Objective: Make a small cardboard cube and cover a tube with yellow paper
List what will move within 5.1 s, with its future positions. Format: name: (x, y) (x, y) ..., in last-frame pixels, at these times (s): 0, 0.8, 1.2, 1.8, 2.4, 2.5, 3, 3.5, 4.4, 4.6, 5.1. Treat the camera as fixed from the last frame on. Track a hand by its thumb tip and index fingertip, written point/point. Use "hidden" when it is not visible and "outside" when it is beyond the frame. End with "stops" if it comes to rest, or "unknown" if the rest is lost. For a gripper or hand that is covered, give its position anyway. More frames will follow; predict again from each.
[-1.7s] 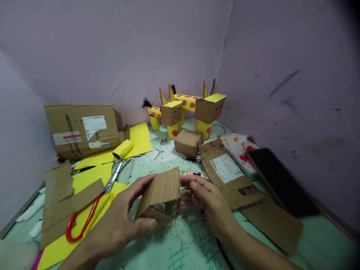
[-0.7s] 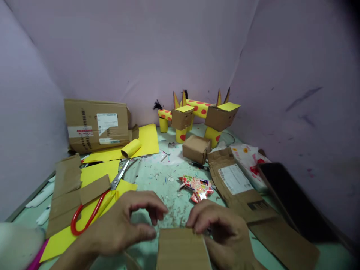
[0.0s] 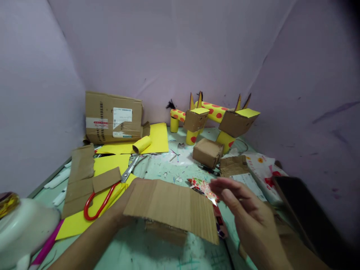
small cardboard cube with a flap: (188, 230) (182, 211) (181, 215) (163, 246) (162, 249) (163, 234) (175, 220) (182, 212) (183, 224) (183, 224) (184, 227)
right hand: (220, 191)/(213, 182) (189, 238)/(182, 181) (185, 240)/(189, 188) (196, 234)/(189, 199) (191, 216)/(182, 212) (200, 235)/(186, 196) (180, 250)/(183, 192) (195, 227)/(190, 185) (191, 260)/(177, 209) (188, 261)/(174, 210) (183, 266)/(171, 214)

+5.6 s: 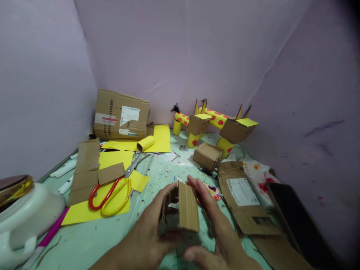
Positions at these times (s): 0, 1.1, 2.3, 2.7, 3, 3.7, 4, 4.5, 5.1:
small cardboard cube with a flap: (181, 210) (177, 211) (174, 210) (178, 207) (177, 207) (172, 210) (174, 210) (174, 209) (171, 211)
left hand: (189, 237)/(181, 185) (167, 195)/(171, 184) (162, 190)/(174, 191) (164, 197)/(168, 183) (171, 200)/(166, 180) (162, 207)/(154, 182) (169, 212)/(168, 196) (166, 211)/(168, 198) (148, 184)/(154, 182)
right hand: (189, 257)/(198, 184) (217, 197)/(194, 180) (178, 232)/(179, 203) (185, 220)/(182, 194) (181, 226)/(178, 192) (177, 236)/(185, 192) (174, 228)/(188, 200) (177, 222)/(188, 212) (182, 222)/(185, 216)

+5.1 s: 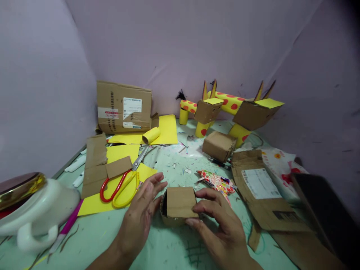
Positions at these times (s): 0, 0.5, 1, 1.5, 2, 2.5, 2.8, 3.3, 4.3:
left hand: (153, 179)/(160, 175) (166, 216)/(169, 192) (171, 224)/(174, 188) (176, 220)/(177, 187) (173, 229)/(176, 188) (174, 222)/(177, 187) (174, 223)/(177, 187) (174, 222)/(180, 192) (173, 220)/(177, 192)
right hand: (192, 216)/(195, 211) (193, 220)/(197, 213) (192, 221)/(195, 214) (189, 220)/(194, 214) (186, 219)/(196, 218) (186, 221)/(194, 218) (186, 221)/(195, 220) (186, 222)/(194, 219) (192, 217)/(194, 212)

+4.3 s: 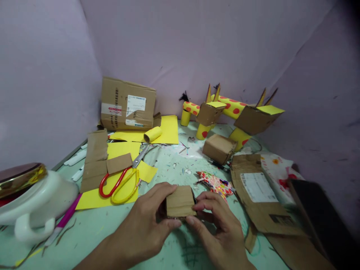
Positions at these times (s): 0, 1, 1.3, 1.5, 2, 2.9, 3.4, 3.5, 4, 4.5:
left hand: (172, 218)/(177, 190) (173, 213)/(176, 189) (170, 203)/(171, 183) (173, 207)/(172, 185) (174, 210)/(175, 188) (174, 208)/(174, 184) (174, 214)/(177, 188) (174, 214)/(179, 189) (173, 214)/(175, 194) (172, 214)/(175, 196)
right hand: (191, 215)/(193, 211) (190, 218)/(194, 204) (187, 213)/(190, 200) (189, 217)/(191, 200) (192, 220)/(193, 207) (185, 221)/(197, 205) (194, 216)/(192, 203) (194, 216)/(191, 203) (192, 216)/(191, 204) (191, 217)/(195, 201)

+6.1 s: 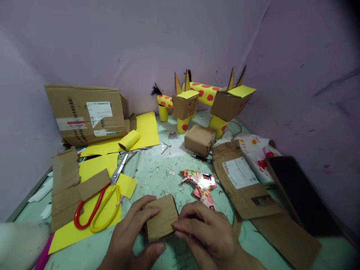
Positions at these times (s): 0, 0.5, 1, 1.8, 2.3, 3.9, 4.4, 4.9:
floral-patterned hot glue gun: (200, 181) (201, 183) (204, 183) (205, 198) (203, 201) (203, 201) (204, 202) (207, 207)
left hand: (162, 240)/(157, 210) (159, 233)/(156, 205) (157, 230)/(155, 203) (158, 232)/(154, 204) (157, 230)/(154, 202) (143, 209)/(153, 198) stops
right hand: (182, 228)/(172, 229) (207, 193)/(217, 209) (207, 190)/(215, 199) (214, 216)/(198, 198) (213, 220)/(200, 212) (211, 217)/(207, 219) (213, 220)/(209, 223) (216, 226)/(205, 219)

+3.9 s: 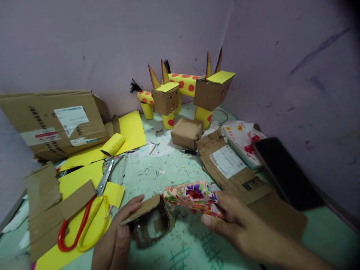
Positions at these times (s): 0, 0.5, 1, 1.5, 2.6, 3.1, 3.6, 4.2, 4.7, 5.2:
floral-patterned hot glue gun: (193, 198) (195, 199) (198, 204) (202, 209) hidden hidden (218, 202) (187, 174) (192, 176) (193, 177)
left hand: (127, 221)/(140, 205) (127, 222)/(139, 205) (128, 221)/(139, 204) (126, 222)/(137, 205) (129, 223)/(140, 205) (128, 223)/(140, 206) (128, 223)/(140, 206) (128, 228)/(140, 209) (131, 235)/(140, 212) (132, 245)/(142, 217)
right hand: (201, 215)/(198, 216) (202, 218)/(200, 220) (207, 224)/(196, 217) (211, 228)/(199, 206) unknown

